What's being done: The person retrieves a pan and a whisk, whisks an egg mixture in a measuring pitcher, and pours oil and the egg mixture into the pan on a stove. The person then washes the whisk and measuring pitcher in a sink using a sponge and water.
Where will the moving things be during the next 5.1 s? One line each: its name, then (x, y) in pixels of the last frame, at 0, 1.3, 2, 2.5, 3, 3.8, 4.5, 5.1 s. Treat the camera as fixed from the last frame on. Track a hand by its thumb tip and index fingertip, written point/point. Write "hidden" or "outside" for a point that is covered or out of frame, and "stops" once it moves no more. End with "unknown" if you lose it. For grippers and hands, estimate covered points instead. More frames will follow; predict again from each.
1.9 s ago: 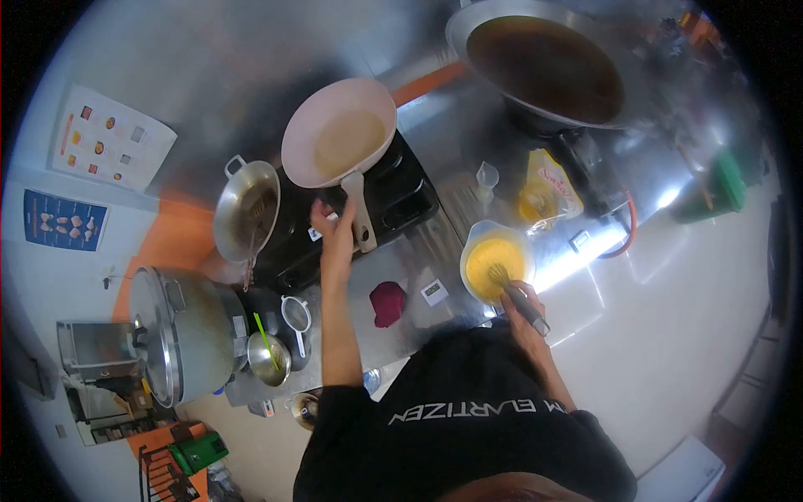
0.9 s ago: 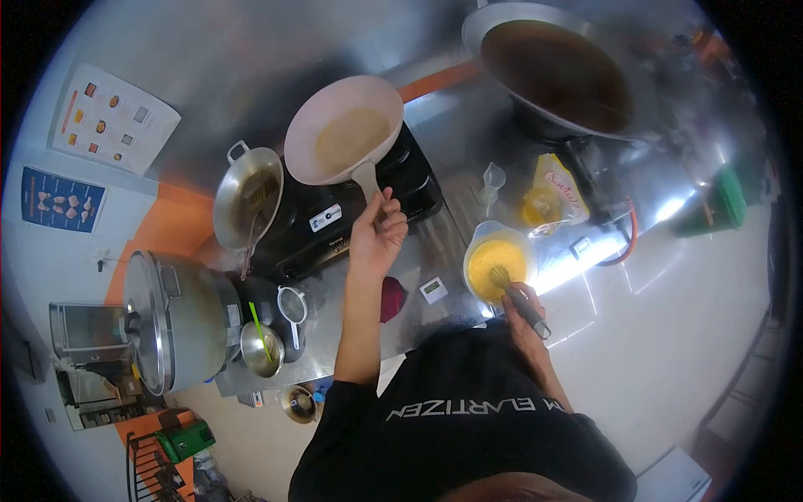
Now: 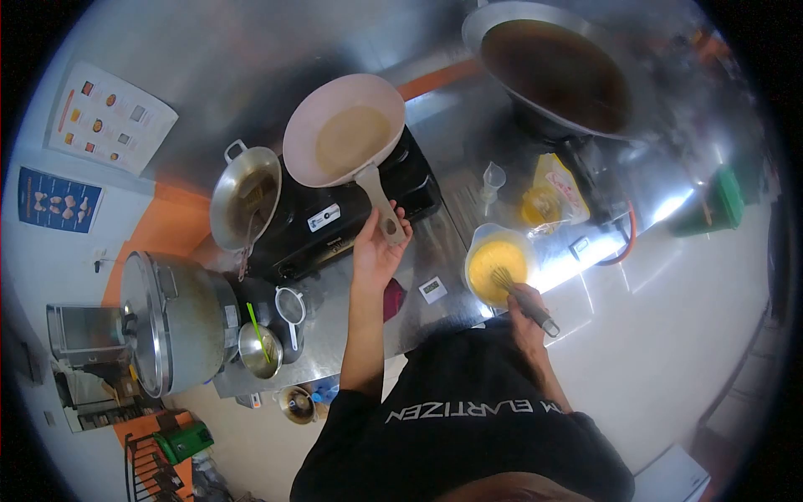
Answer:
pink frying pan: (345, 132) (319, 125) (318, 130) (322, 130) stops
clear plastic measuring pitcher: (501, 266) (485, 212) (409, 142) (385, 129) (377, 125) (385, 117) (383, 108) (394, 93)
metal whisk: (523, 300) (545, 244) (444, 115) (380, 70) (362, 67) (357, 61) (346, 68) (337, 72)
left hand: (374, 209)/(392, 203) (343, 214)/(349, 201) (349, 205)/(351, 194) (367, 196)/(369, 188) (364, 196)/(369, 188) (361, 196)/(367, 190) (357, 195)/(361, 198) (359, 196)/(365, 198)
right hand: (510, 298)/(516, 287) (522, 246)/(535, 226) (431, 127)/(444, 119) (377, 96)/(389, 89) (360, 94)/(376, 87) (360, 86)/(375, 76) (352, 90)/(368, 70) (360, 87)/(360, 71)

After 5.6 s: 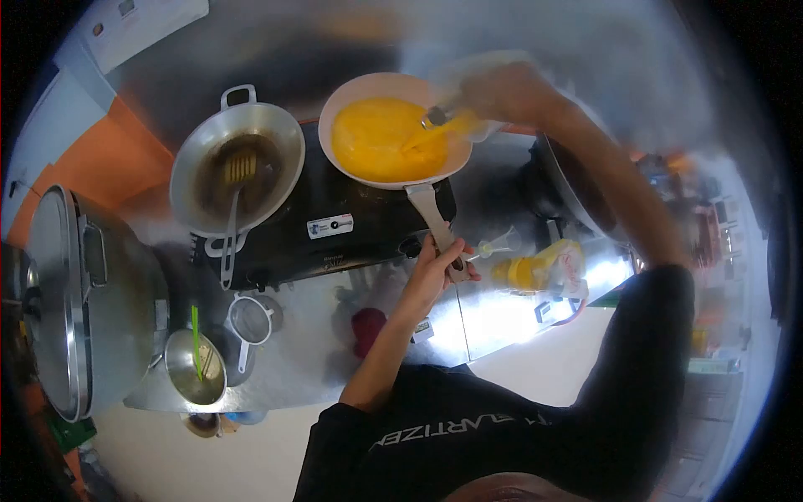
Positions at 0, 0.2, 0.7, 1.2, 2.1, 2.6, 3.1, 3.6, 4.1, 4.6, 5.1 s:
clear plastic measuring pitcher: (483, 90) (461, 77) (443, 74) (427, 41) (438, 23) (462, 37) (453, 24) (427, 35) (382, 71) (415, 93) outside
metal whisk: (442, 114) (461, 129) (478, 131) (470, 88) (528, 79) (518, 153) (511, 172) (514, 162) (535, 143) (541, 115) outside
left hand: (458, 238)/(452, 228) (453, 240)/(452, 230) (394, 212)/(400, 215) outside/(438, 9) outside outside (465, 9)/outside (442, 30)/(378, 16) (361, 61)/(364, 58) (335, 123)/(414, 75) outside
right hand: (481, 109)/(470, 92) (478, 118)/(463, 98) (487, 116)/(458, 97) (487, 55)/(450, 57) (533, 81)/(528, 51) (509, 147)/(518, 127) (501, 178)/(510, 158) (509, 166)/(516, 155) (542, 143)/(535, 139) (537, 155)/(533, 101) outside

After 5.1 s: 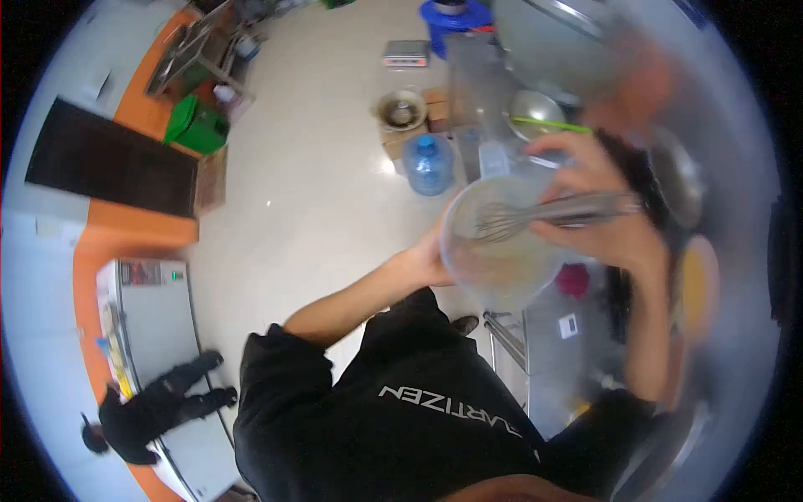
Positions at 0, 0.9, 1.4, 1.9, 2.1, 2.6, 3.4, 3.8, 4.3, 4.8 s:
clear plastic measuring pitcher: (502, 238) (243, 148) (237, 43) (224, 13) (219, 7) (193, 25) (183, 47) (182, 51) (187, 57) (190, 58)
metal whisk: (552, 213) (239, 119) (238, 38) (224, 11) (218, 5) (196, 19) (185, 42) (183, 44) (189, 52) (192, 52)
small steel saucepan with black handle: hidden hidden (195, 67) (195, 67) (195, 67) (195, 67) (195, 67) (200, 74) (203, 82) (190, 70)
left hand: (464, 189)/(514, 218) (230, 138)/(248, 147) (235, 182)/(240, 190) (203, 68)/(205, 69) (193, 41)/(194, 42) (183, 45)/(183, 46) (170, 57)/(167, 58) (213, 56)/(212, 62) (212, 68)/(212, 74) (190, 54)/(191, 59)
right hand: (553, 230)/(567, 210) (236, 127)/(232, 116) (237, 40)/(239, 38) (222, 13)/(224, 11) (218, 7)/(219, 5) (196, 20)/(196, 20) (184, 42)/(185, 43) (183, 45)/(183, 45) (189, 51)/(189, 52) (192, 53)/(190, 53)

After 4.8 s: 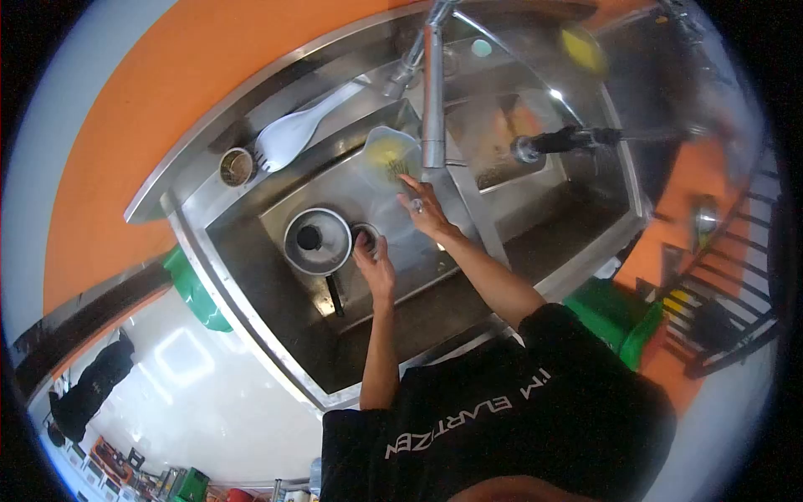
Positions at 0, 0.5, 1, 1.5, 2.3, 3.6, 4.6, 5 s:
metal whisk: (409, 188) (427, 219) (422, 200) (445, 206) (429, 163) (421, 190) (423, 186) (433, 179)
left hand: (380, 238)/(363, 233) (373, 142)/(395, 139) (384, 138)/(404, 141) (411, 133)/(423, 136) (402, 133)/(425, 124) (394, 158)/(417, 150) (390, 149)/(414, 143) (393, 138)/(425, 137)
right hand: (401, 198)/(402, 177) (434, 241)/(426, 221) (456, 265)/(441, 244) (581, 56)/(577, 39) (578, 40)/(580, 44) (598, 46)/(592, 39) (580, 45)/(582, 48) (568, 41)/(573, 39)

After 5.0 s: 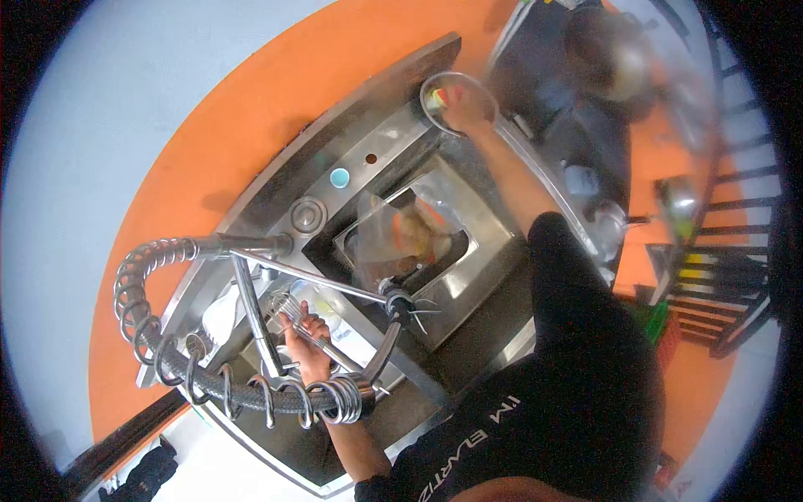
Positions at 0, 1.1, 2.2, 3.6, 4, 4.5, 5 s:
metal whisk: (321, 340) (303, 326) (333, 426) (309, 432) (306, 421) (292, 419) (302, 417)
yellow and red sponge: (444, 100) (467, 71) (285, 383) (282, 381) (295, 383) (318, 409) (300, 404)
left hand: (278, 317)/(304, 305) (256, 312)/(273, 294) (300, 409)/(323, 401) (304, 425)/(288, 403) (285, 405)/(279, 389) (242, 408)/(276, 394) (255, 415)/(284, 394)
right hand: (442, 101)/(450, 93) (464, 75)/(467, 75) (275, 394)/(283, 370) (278, 389)/(279, 384) (290, 396)/(298, 394) (317, 412)/(306, 401) (309, 413)/(290, 397)

